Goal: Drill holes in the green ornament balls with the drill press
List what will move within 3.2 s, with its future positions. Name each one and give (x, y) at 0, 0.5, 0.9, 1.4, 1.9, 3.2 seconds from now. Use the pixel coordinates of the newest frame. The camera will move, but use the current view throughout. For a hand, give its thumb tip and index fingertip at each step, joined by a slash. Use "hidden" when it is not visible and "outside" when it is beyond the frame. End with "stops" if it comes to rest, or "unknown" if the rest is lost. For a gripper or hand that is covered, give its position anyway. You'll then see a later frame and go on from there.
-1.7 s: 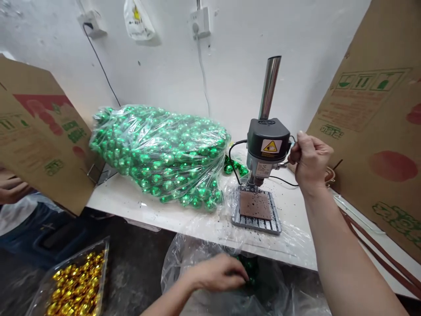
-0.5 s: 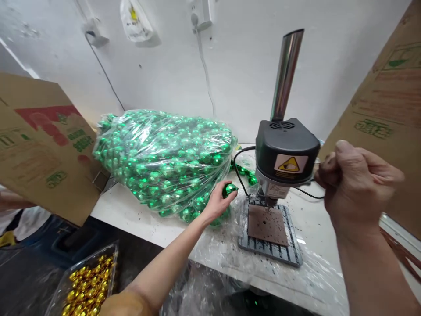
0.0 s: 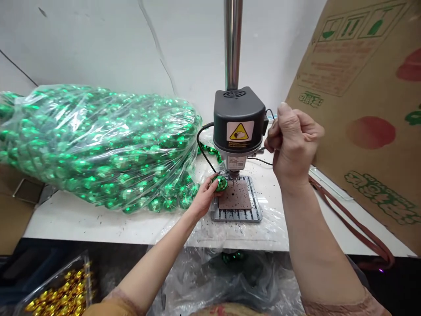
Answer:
green ornament ball: (220, 183) (227, 185) (230, 185) (232, 189) (232, 187) (234, 190)
left hand: (220, 179)/(219, 174) (230, 187)/(226, 177) (233, 189)/(229, 178) (238, 195)/(231, 181) (237, 192)/(231, 179) (240, 196)/(234, 183)
right hand: (280, 102)/(275, 135) (289, 96)/(276, 134) (288, 95)/(277, 135) (286, 97)/(277, 136) (277, 93)/(274, 129) (279, 95)/(276, 132)

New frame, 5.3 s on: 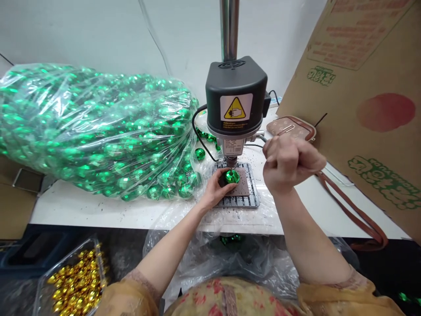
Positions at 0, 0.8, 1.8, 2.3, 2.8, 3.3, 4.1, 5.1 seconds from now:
drill press feed lever: (265, 140) (268, 133) (272, 132) (273, 133) (274, 132) (272, 136) (267, 143) (272, 133)
green ornament ball: (232, 177) (236, 245) hidden hidden hidden hidden hidden hidden
green ornament ball: (199, 154) (199, 154) (204, 166) (226, 175) (235, 176) (235, 176) (234, 177) (247, 248)
left hand: (238, 183)/(230, 170) (238, 263)/(249, 254) (196, 161)/(197, 157) (225, 175)/(220, 166) (236, 182)/(229, 169) (238, 183)/(231, 169) (238, 184)/(231, 170) (245, 260)/(248, 242)
right hand: (278, 135)/(275, 163) (285, 90)/(280, 131) (287, 92)/(280, 136) (290, 94)/(281, 135) (286, 92)/(281, 136) (289, 107)/(276, 144) (279, 143)/(278, 170) (281, 90)/(280, 130)

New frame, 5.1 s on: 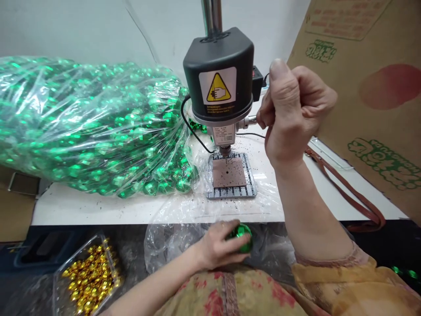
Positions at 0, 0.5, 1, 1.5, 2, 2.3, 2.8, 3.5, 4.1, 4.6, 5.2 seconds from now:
green ornament ball: hidden hidden hidden hidden hidden hidden (195, 164) (194, 159) (218, 164) (223, 166) (228, 168)
left hand: (243, 247)/(245, 231) (196, 200)/(190, 189) (176, 178)/(180, 167) (199, 171)/(200, 159) (190, 175)/(182, 167) (200, 162)/(200, 157) (197, 168)/(196, 157) (188, 153)/(194, 152) (221, 166)/(210, 160) (227, 172)/(218, 161) (233, 174)/(225, 162)
right hand: (270, 62)/(271, 111) (276, 69)/(271, 116) (274, 70)/(270, 118) (276, 74)/(274, 119) (275, 77)/(270, 122) (277, 77)/(268, 121) (277, 78)/(269, 121) (275, 79)/(269, 123) (276, 78)/(269, 126) (279, 77)/(270, 125) (277, 80)/(264, 124)

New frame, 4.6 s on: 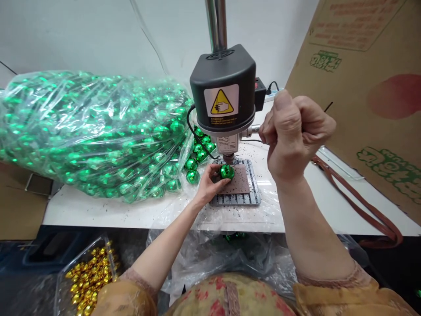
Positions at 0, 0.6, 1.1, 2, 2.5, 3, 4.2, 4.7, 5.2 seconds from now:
drill press feed lever: (264, 129) (264, 128) (261, 136) (261, 139) (262, 130) (262, 127) (262, 126) (265, 124) (266, 124)
green ornament ball: (226, 172) (231, 174) (231, 175) (231, 175) (231, 174) (243, 248) hidden hidden hidden
green ornament ball: (193, 176) (193, 176) (193, 176) (193, 176) (193, 176) (193, 176) (207, 174) (214, 171) (222, 168)
left hand: (231, 179)/(222, 168) (237, 181)/(228, 169) (237, 181)/(228, 169) (237, 181)/(229, 169) (236, 180)/(228, 169) (241, 262)/(254, 258) (200, 164)/(205, 160) (213, 167)/(209, 162) (224, 169)/(218, 162)
right hand: (279, 94)/(272, 136) (278, 96)/(266, 134) (278, 119)/(271, 153) (268, 143)/(276, 169) (278, 95)/(272, 138) (275, 69)/(273, 115) (276, 76)/(270, 122) (276, 75)/(272, 125) (276, 73)/(271, 126)

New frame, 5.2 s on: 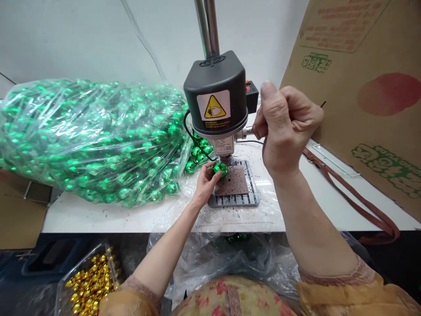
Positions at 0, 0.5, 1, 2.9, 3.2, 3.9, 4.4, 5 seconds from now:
drill press feed lever: (257, 126) (256, 125) (256, 126) (253, 139) (251, 138) (253, 129) stops
green ornament ball: (220, 169) (223, 171) (227, 174) (230, 176) (230, 175) (242, 250) hidden hidden
green ornament ball: (190, 167) (190, 167) (190, 167) (190, 167) (190, 167) (190, 167) (201, 170) (213, 173)
left hand: (222, 170)/(216, 164) (227, 175)/(221, 163) (232, 180)/(226, 166) (236, 181)/(228, 169) (236, 181)/(228, 169) (242, 272)/(258, 271) (190, 170)/(198, 163) (209, 170)/(206, 169)
right hand: (263, 79)/(262, 128) (265, 77)/(264, 128) (265, 85)/(265, 130) (263, 146)/(277, 168) (259, 126)/(269, 159) (269, 72)/(267, 109) (265, 76)/(264, 115) (264, 75)/(264, 116)

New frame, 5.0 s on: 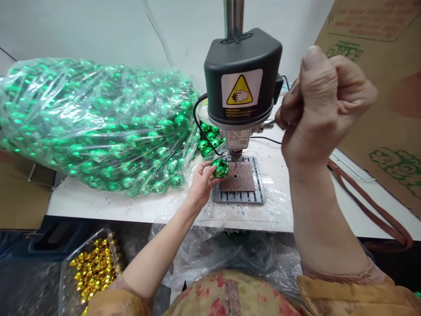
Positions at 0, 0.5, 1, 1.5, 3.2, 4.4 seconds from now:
drill press feed lever: (280, 117) (282, 117) (281, 115) (278, 127) (275, 132) (280, 116)
green ornament ball: (220, 168) (232, 167) (237, 171) (237, 171) (236, 172) hidden
left hand: (216, 164)/(212, 163) (234, 169)/(223, 163) (242, 179)/(234, 165) (242, 180)/(234, 165) (242, 180)/(235, 166) (210, 153)/(210, 146)
right hand: (306, 53)/(296, 106) (307, 44)/(296, 107) (306, 51)/(297, 107) (302, 95)/(290, 142) (293, 121)/(288, 156) (301, 57)/(291, 109)

